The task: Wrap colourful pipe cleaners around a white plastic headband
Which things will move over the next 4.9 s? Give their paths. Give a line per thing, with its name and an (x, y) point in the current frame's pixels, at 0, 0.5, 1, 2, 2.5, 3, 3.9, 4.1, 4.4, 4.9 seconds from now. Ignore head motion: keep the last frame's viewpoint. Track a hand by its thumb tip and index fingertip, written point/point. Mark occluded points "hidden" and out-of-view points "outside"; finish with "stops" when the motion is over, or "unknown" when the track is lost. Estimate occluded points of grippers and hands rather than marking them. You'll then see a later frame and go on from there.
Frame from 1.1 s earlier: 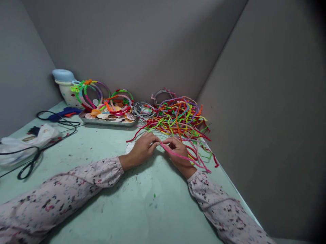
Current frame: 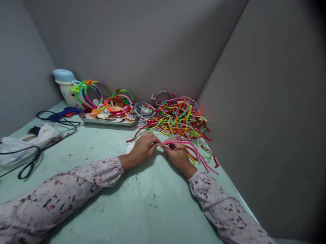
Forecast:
pink pipe cleaner: (187, 143) (183, 138) (177, 134) (171, 132) (166, 134) (164, 136) (163, 137) (164, 137) (164, 139) (163, 140)

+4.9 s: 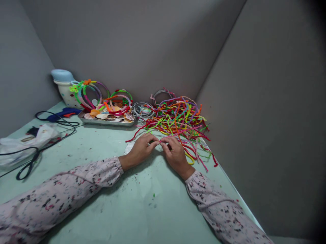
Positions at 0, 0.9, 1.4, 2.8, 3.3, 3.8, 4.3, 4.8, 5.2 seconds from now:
left hand: (159, 142)/(159, 144) (160, 142)/(159, 144) (160, 142)/(159, 143) (160, 142)/(160, 142) (161, 143)/(162, 140) (160, 143)/(162, 139) (160, 142)/(163, 140) (155, 137)/(158, 137) (156, 137)/(158, 138)

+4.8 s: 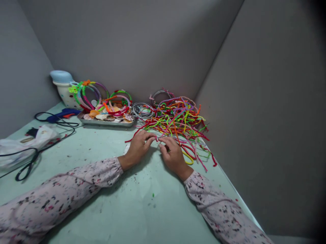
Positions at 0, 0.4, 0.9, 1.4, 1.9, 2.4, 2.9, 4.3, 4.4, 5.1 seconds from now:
pink pipe cleaner: (158, 140) (158, 140) (158, 142) (156, 140) (166, 138) (171, 142) (175, 185) (183, 181) (183, 181) (188, 172)
left hand: (155, 138)/(157, 138) (155, 137)/(158, 138) (152, 134)/(154, 134) (149, 131)/(151, 131) (150, 131)/(151, 131) (151, 132)/(152, 132) (156, 137)/(158, 138) (159, 141)/(160, 142) stops
right hand: (161, 145)/(158, 140) (158, 148)/(155, 140) (160, 148)/(158, 142) (156, 155)/(154, 147) (156, 151)/(156, 136) (166, 149)/(157, 140) (165, 143)/(165, 133) (163, 144)/(160, 144) (163, 144)/(160, 143) (163, 143)/(160, 140)

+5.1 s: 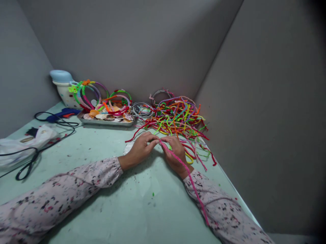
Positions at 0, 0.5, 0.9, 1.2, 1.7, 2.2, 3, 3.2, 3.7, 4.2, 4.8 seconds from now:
pink pipe cleaner: (188, 171) (191, 160) (193, 153) (194, 153) (192, 149) (191, 146) (189, 143) (188, 142) (179, 135) (172, 130) (163, 131)
right hand: (162, 143)/(160, 140) (161, 143)/(160, 142) (161, 143)/(160, 143) (162, 143)/(161, 143) (162, 143)/(162, 144) (162, 142)/(162, 144) (163, 142)/(163, 148) (162, 142)/(163, 148) (162, 142)/(162, 148) (162, 142)/(162, 147) (162, 143)/(162, 140)

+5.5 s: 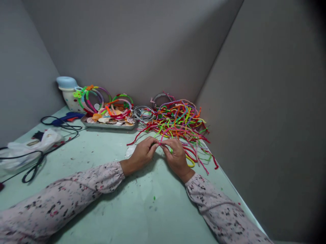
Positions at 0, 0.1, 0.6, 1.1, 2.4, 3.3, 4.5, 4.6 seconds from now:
pink pipe cleaner: (162, 136) (162, 136) (161, 138) (162, 138) (161, 142) (161, 146) stops

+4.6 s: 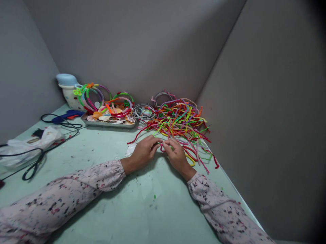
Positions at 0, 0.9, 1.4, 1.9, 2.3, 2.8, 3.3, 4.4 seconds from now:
pink pipe cleaner: (162, 147) (159, 143) (159, 146) (169, 147) (172, 145) (171, 150) (171, 181) (176, 179)
left hand: (160, 145)/(164, 143) (155, 139)/(158, 139) (152, 136)/(154, 135) (150, 134)/(152, 134) (151, 135)/(153, 134) (151, 135)/(153, 135) (156, 139)/(158, 139) (160, 143)/(163, 144)
right hand: (165, 144)/(163, 147) (161, 148)/(159, 142) (161, 148)/(161, 150) (156, 154)/(156, 142) (162, 152)/(164, 138) (164, 154)/(156, 150) (165, 147)/(165, 136) (164, 147)/(161, 145)

